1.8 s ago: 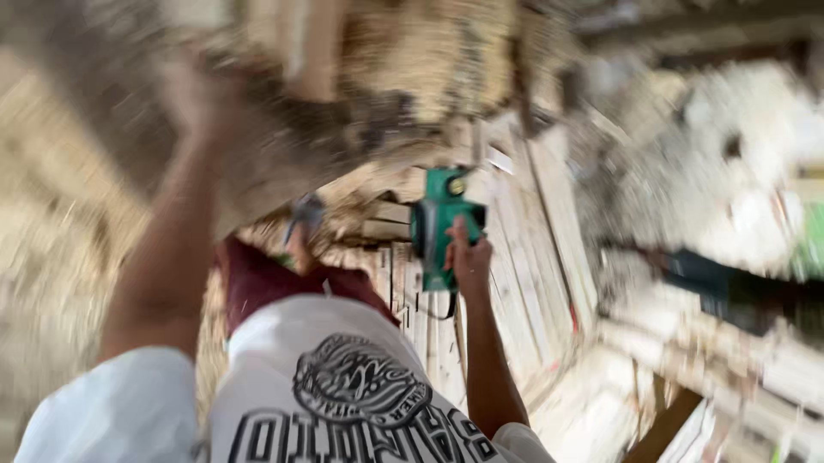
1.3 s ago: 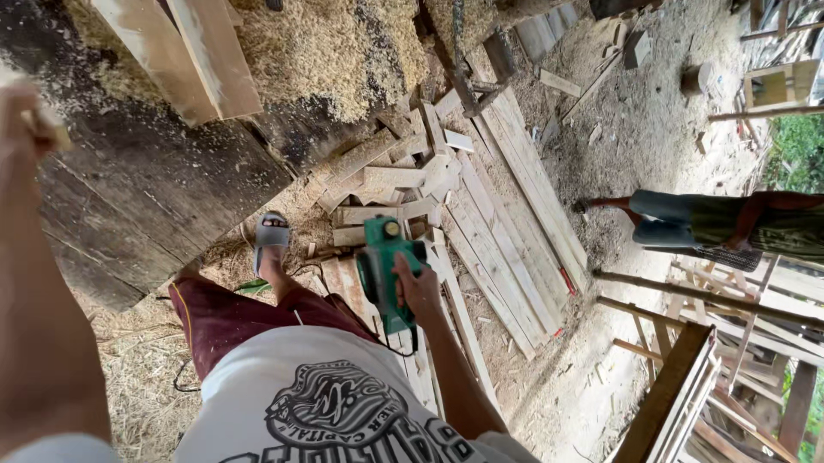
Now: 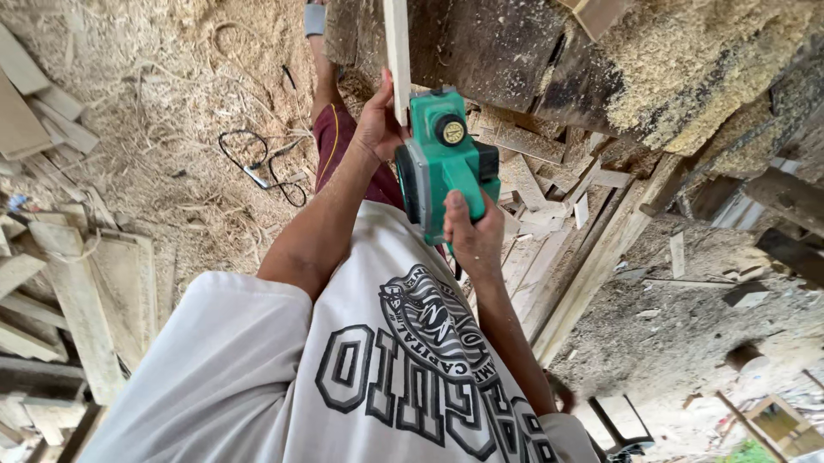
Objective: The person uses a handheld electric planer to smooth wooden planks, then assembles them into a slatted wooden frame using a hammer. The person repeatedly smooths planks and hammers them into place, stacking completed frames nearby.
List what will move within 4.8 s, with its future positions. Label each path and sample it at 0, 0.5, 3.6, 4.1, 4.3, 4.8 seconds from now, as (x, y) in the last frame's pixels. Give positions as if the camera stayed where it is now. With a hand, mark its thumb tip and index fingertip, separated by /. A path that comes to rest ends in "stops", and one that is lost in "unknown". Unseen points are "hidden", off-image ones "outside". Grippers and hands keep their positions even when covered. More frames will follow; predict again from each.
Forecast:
green electric planer: (445, 165) (417, 120) (433, 40) (432, 4) (476, 37) (568, 107)
pale short wooden slat: (398, 54) (405, 35) hidden (405, 89) (405, 65) (325, 2)
right hand: (453, 193)/(447, 206) (413, 148)/(413, 164) outside/(429, 32) outside unknown

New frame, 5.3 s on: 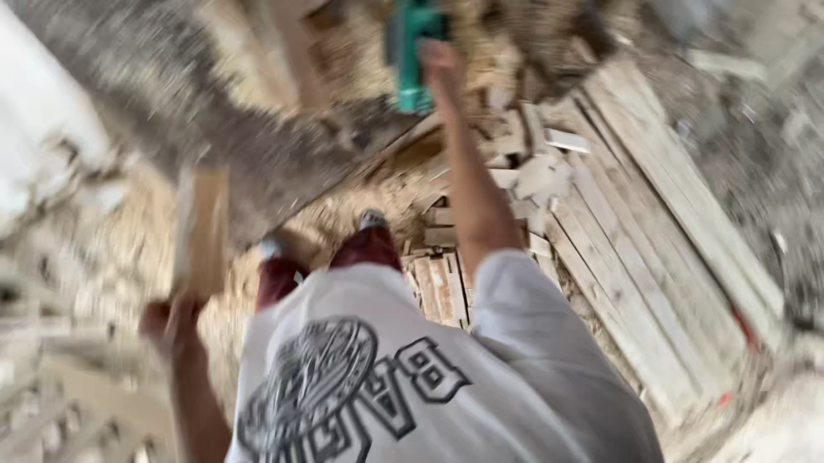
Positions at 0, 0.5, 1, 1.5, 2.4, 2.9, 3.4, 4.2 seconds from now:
pale short wooden slat: (202, 234) (222, 82) (307, 16) stops
left hand: (187, 289)/(182, 300) (186, 166)/(180, 171) (277, 271)/(276, 271) (123, 295)/(136, 305) (53, 190)/(14, 210) unknown
right hand: (422, 35)/(433, 26) (386, 271)/(383, 279) (331, 304)/(339, 313) (220, 203)/(238, 208) (82, 71)/(73, 27) (103, 88)/(77, 38) outside/(28, 196) outside

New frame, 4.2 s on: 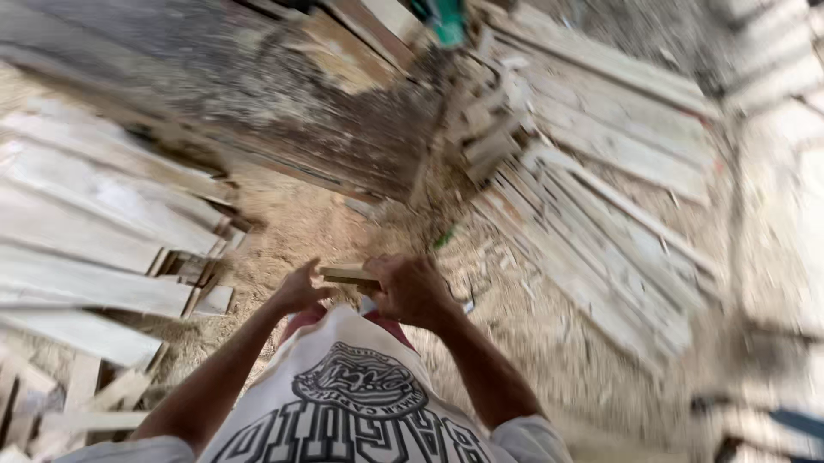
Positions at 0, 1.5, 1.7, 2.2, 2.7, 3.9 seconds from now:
green electric planer: (444, 19) (444, 19) (444, 19) (444, 19) (425, 9) outside
long wooden rail with mortise slots: (348, 277) (348, 253) (369, 187) (374, 148) (361, 174) (382, 110)
pale short wooden slat: (397, 18) (397, 18) (397, 18) (397, 18) (397, 18) (361, 6)
left hand: (335, 293)/(319, 260) (335, 305)/(315, 309) (358, 246)/(340, 246) (367, 190)/(351, 187) (372, 170)/(352, 170) (401, 83)/(370, 93)
right hand: (363, 292)/(371, 279) (487, 333)/(481, 338) (516, 290)/(508, 296) (476, 105)/(476, 111) (428, 7)/outside outside/(360, 2)

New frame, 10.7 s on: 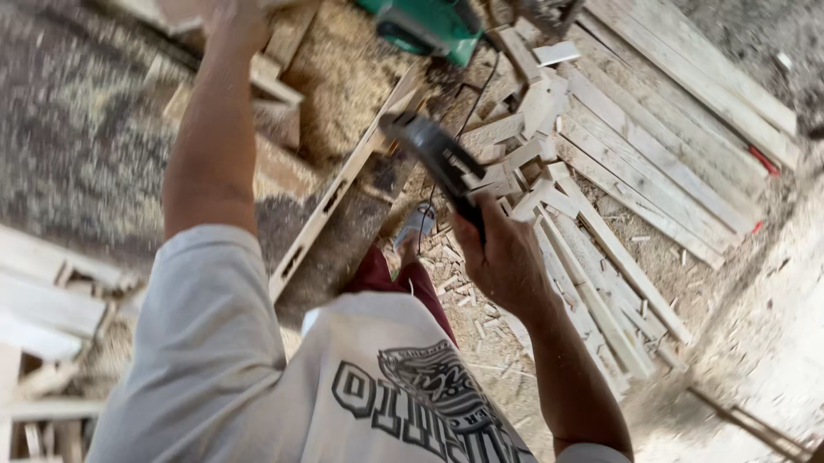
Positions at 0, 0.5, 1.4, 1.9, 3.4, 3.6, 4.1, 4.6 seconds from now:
black claw hammer: (440, 165) (444, 149) (462, 177) (391, 249) (381, 199) (386, 203) (390, 210) (334, 321)
brown short wooden slat: hidden hidden (314, 210) (330, 194) (322, 197) stops
tan short wooden slat: (268, 161) (268, 161) hidden hidden hidden (215, 301) (248, 295) (254, 284)
right hand: (462, 218)/(466, 220) (458, 197)/(464, 196) (450, 187)/(445, 166) (408, 268)/(416, 242) (415, 248)/(422, 236) (413, 245)/(421, 228) (409, 244)/(418, 226) (347, 364)/(352, 319)

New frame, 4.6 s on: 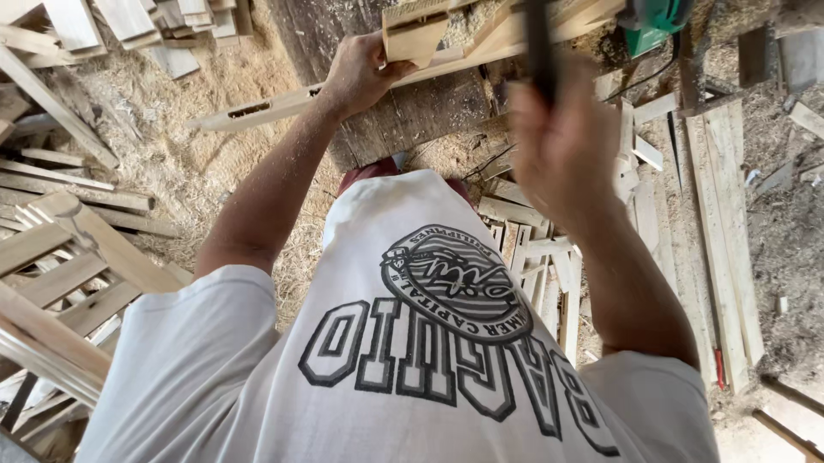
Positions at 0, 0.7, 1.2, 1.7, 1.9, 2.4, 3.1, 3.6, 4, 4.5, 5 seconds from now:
black claw hammer: (538, 49) (505, 28) (437, 99) (423, 132) (439, 108) (451, 74) (418, 98) (448, 89) (392, 83) outside (359, 59)
tan short wooden slat: (415, 32) (396, 25) (388, 55) stops
light brown short wooden slat: hidden hidden outside outside outside (288, 40) (297, 58) (306, 67) (310, 71) (327, 68) (327, 68)
left hand: (412, 68)/(408, 47) (394, 58)/(393, 42) (357, 17)/outside outside (343, 2)/outside (307, 64)/(306, 29) (319, 77)/(316, 50) (327, 76)/(327, 46) (326, 80)/(330, 57) (313, 66)/(339, 56) outside
right hand: (515, 95)/(526, 82) (484, 64)/(493, 58) (445, 148)/(457, 150) (411, 168)/(429, 175) (424, 156)/(440, 160) (449, 122)/(465, 128) (401, 130)/(407, 107) (372, 119)/(385, 78) (365, 110)/(381, 98) (386, 49)/(393, 12) (379, 76)/(401, 66)

